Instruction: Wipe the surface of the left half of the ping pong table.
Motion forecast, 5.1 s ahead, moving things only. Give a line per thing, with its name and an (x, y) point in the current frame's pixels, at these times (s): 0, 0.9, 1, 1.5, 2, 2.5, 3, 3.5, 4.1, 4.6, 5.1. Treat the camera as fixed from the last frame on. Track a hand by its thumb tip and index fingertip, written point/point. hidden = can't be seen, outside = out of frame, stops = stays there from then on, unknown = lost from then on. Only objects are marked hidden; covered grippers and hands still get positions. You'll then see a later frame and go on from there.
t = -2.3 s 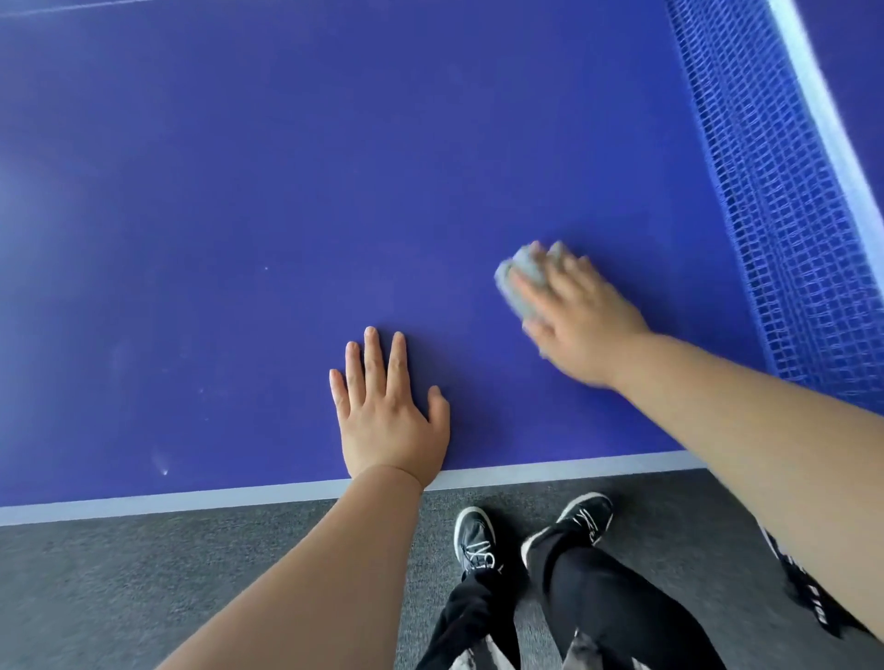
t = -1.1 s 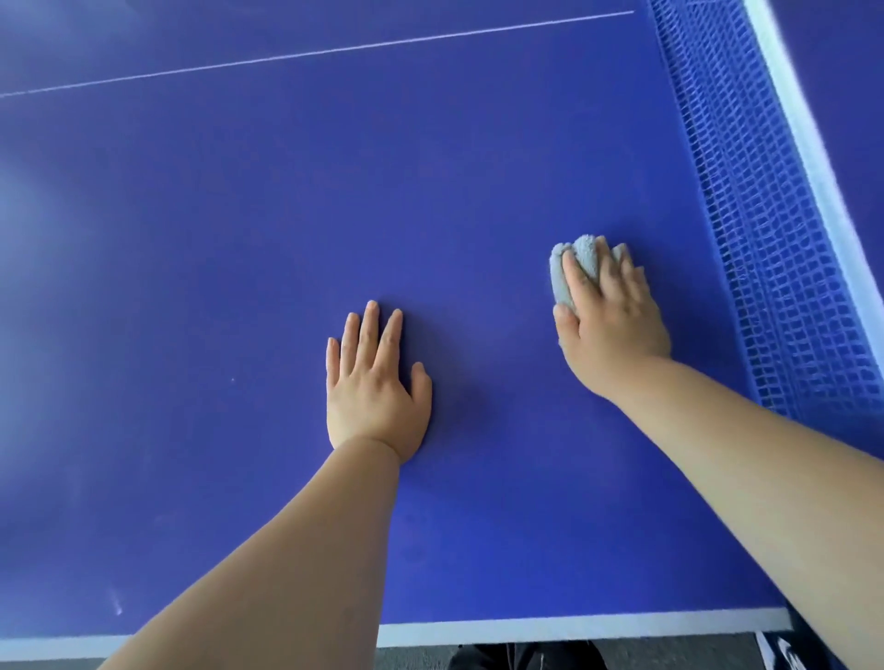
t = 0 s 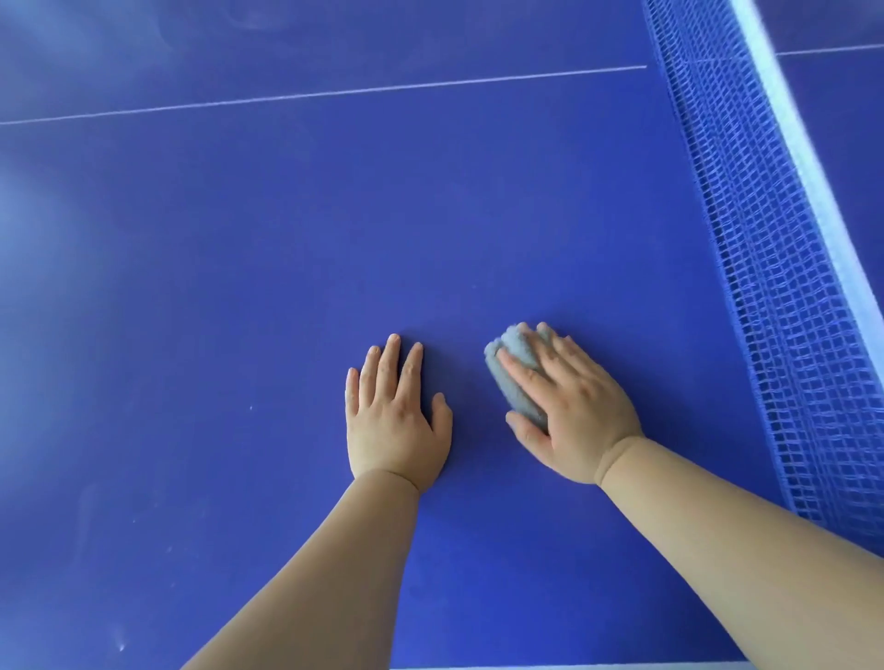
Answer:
small grey-blue cloth: (522, 367) (558, 182) (493, 224) (520, 172) (543, 165) (557, 127) (539, 105) (535, 85) (476, 79) (423, 94) (407, 101)
left hand: (431, 392)/(409, 349) (428, 302)/(406, 259) (427, 303)/(405, 258) (428, 297)/(407, 258) (426, 282)/(407, 260) (426, 228)/(402, 193) (425, 227)/(401, 195) (423, 230)/(401, 195) (423, 233)/(402, 195) (421, 234)/(390, 193) (424, 235)/(386, 194)
right hand: (515, 406)/(510, 345) (533, 209)/(550, 165) (486, 256)/(484, 213) (502, 201)/(508, 160) (517, 194)/(526, 151) (532, 148)/(550, 111) (523, 130)/(531, 90) (518, 109)/(528, 67) (481, 108)/(462, 72) (412, 123)/(405, 90) (404, 133)/(392, 94)

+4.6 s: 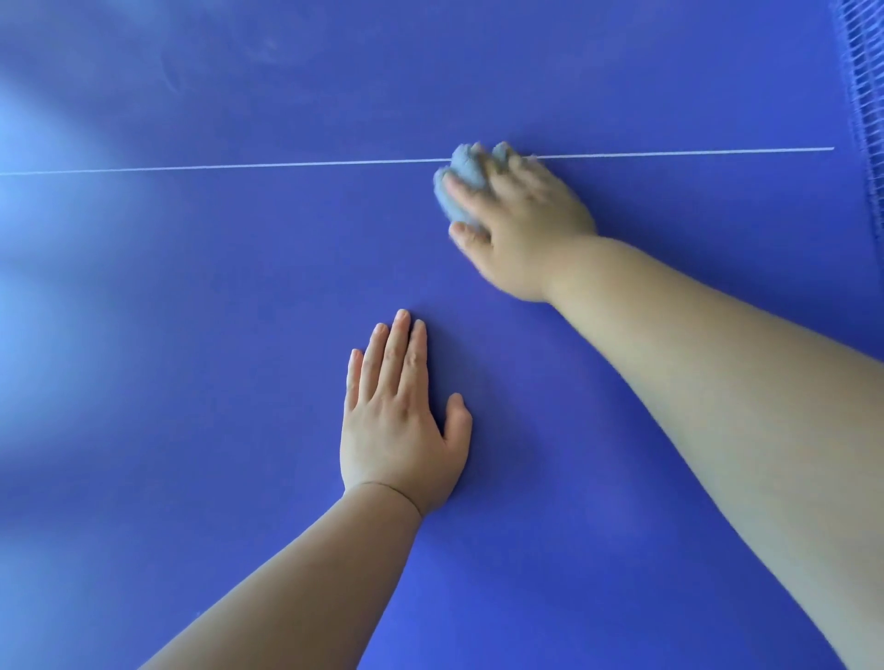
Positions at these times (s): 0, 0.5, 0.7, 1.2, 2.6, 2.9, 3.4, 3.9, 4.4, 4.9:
small grey-blue cloth: (472, 182) (450, 189) (441, 316) (375, 347) (430, 308) (432, 352) (392, 376) (378, 405) (361, 549) (317, 558)
left hand: (447, 394)/(412, 323) (452, 395)/(406, 324) (449, 391)/(391, 326) (335, 390)/(305, 330) (331, 390)/(293, 325) (330, 391)/(293, 325) (326, 390)/(295, 326) (311, 397)/(293, 326) (291, 423)/(296, 358) (255, 570)/(244, 480)
right hand: (453, 228)/(448, 171) (440, 236)/(431, 176) (455, 360)/(417, 310) (392, 389)/(353, 347) (446, 356)/(413, 296) (458, 386)/(416, 340) (407, 427)/(380, 366) (399, 441)/(362, 398) (373, 603)/(334, 534) (312, 622)/(284, 552)

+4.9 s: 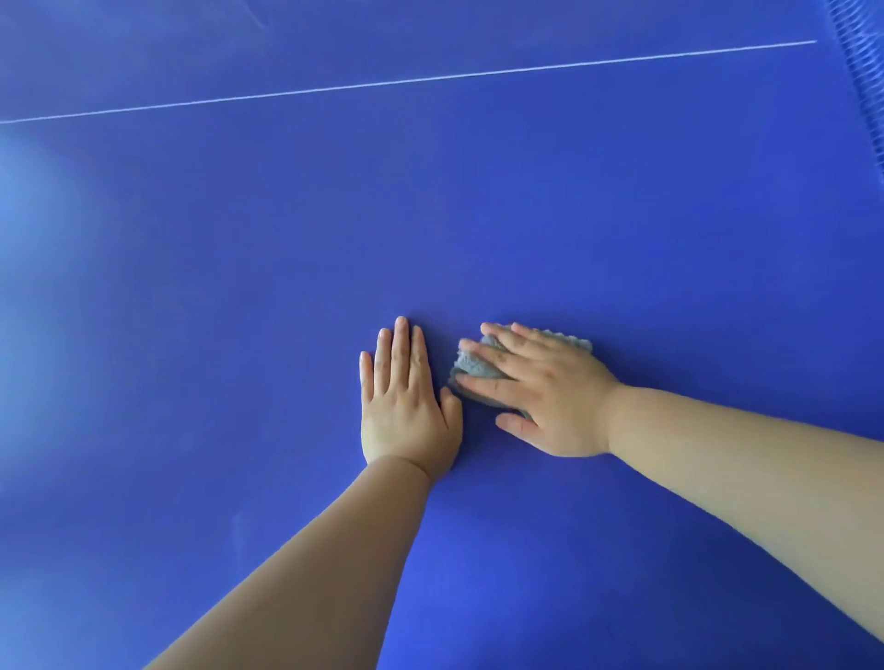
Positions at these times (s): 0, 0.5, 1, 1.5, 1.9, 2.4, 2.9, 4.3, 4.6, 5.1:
small grey-blue cloth: (492, 367) (483, 351) (554, 354) (564, 403) (553, 352) (495, 337) (526, 415) (573, 636) (609, 542) (575, 542)
left hand: (437, 390)/(407, 332) (438, 390)/(408, 332) (440, 390)/(408, 333) (461, 530)/(431, 457) (462, 527)/(432, 456) (463, 527)/(431, 457) (463, 526)/(431, 457) (465, 526)/(432, 459) (466, 529)/(435, 466) (383, 623)/(366, 545)
right hand: (498, 412)/(461, 371) (501, 381)/(458, 350) (577, 387)/(540, 343) (561, 438)/(542, 381) (553, 383)/(537, 332) (499, 366)/(475, 320) (538, 441)/(507, 397) (598, 662)/(553, 623) (601, 573)/(593, 514) (557, 569)/(551, 516)

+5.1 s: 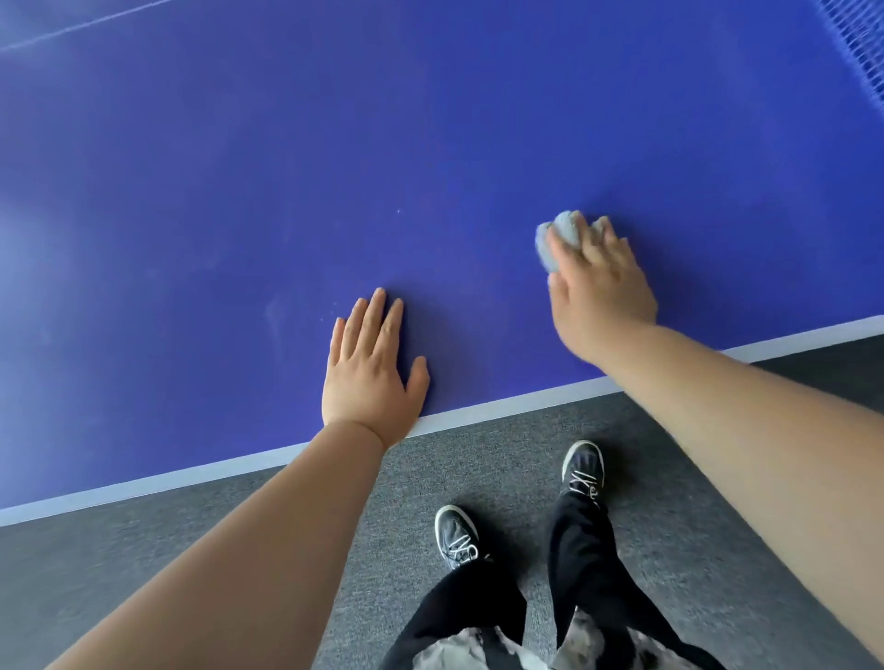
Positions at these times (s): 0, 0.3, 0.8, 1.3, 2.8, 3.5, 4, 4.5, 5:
small grey-blue cloth: (568, 243) (490, 332) (454, 370) (402, 385) (382, 397) (420, 185) (385, 208) (379, 248) (375, 197)
left hand: (415, 357)/(389, 305) (409, 356)/(391, 304) (384, 356)/(375, 307) (337, 365)/(319, 315) (328, 357)/(319, 319) (321, 246)/(305, 215) (326, 248)/(306, 216) (320, 231)/(306, 213) (320, 156)/(308, 129)
right hand: (558, 273)/(544, 231) (517, 351)/(476, 316) (474, 386)/(434, 356) (421, 406)/(386, 375) (404, 424)/(355, 406) (435, 211)/(411, 174) (413, 221)/(375, 191) (405, 259)/(363, 243) (396, 211)/(355, 194)

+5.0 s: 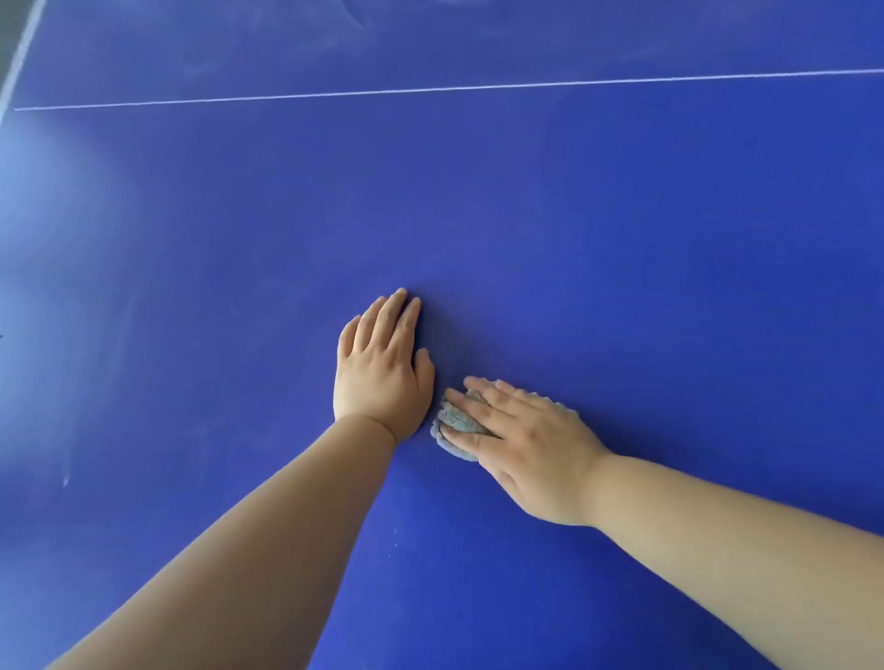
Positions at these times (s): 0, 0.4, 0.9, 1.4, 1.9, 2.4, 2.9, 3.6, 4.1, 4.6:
small grey-blue cloth: (467, 424) (505, 252) (512, 213) (512, 167) (517, 138) (514, 107) (506, 79) (410, 201) (391, 186) (455, 167)
left hand: (414, 350)/(406, 305) (416, 349)/(407, 303) (409, 253)/(406, 221) (408, 253)/(401, 216) (411, 253)/(402, 213) (408, 249)/(385, 210) (409, 249)/(373, 209) (409, 249)/(373, 209) (409, 248)/(362, 205) (407, 247)/(362, 204)
right hand: (488, 449)/(445, 415) (512, 277)/(493, 236) (509, 242)/(499, 200) (508, 196)/(500, 153) (505, 168)/(503, 125) (501, 136)/(498, 95) (494, 107)/(493, 70) (423, 221)/(393, 198) (402, 209)/(371, 183) (463, 190)/(446, 155)

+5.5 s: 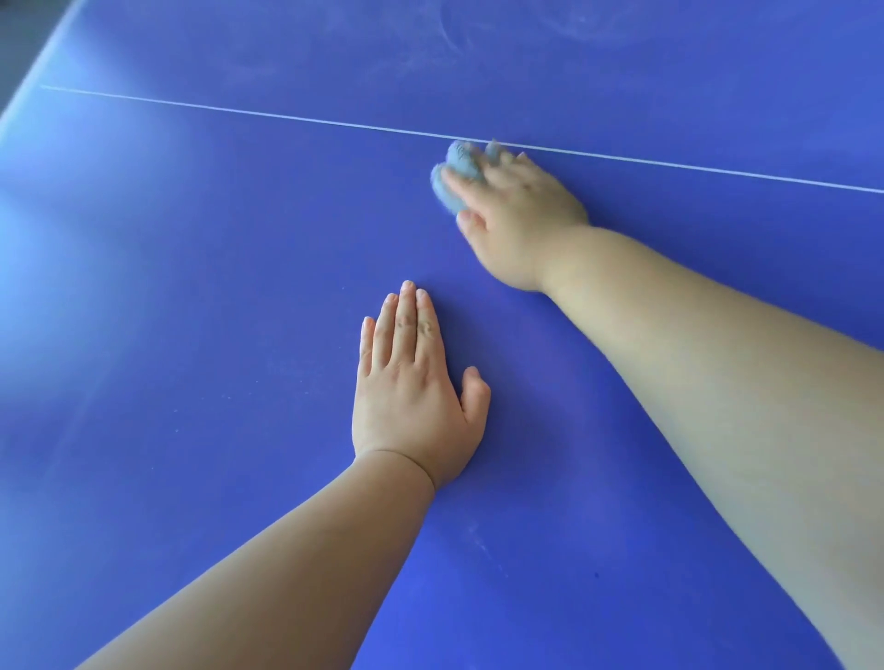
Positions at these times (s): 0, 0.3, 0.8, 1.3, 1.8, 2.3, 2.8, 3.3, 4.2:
small grey-blue cloth: (467, 175) (448, 272) (407, 323) (433, 397) (446, 473) (429, 604) outside outside (435, 385)
left hand: (463, 367)/(415, 293) (398, 371)/(363, 311) (346, 372)/(318, 308) (349, 375)/(319, 308) (349, 375)/(319, 306) (342, 387)/(332, 324) (317, 646)/(328, 536) (312, 637)/(330, 536) (301, 643)/(304, 524)
right hand: (463, 211)/(444, 164) (465, 297)/(424, 256) (421, 358)/(377, 324) (455, 423)/(409, 395) (471, 499)/(426, 457) (428, 665)/(408, 577) outside/(376, 629) outside/(341, 645) (445, 414)/(414, 359)

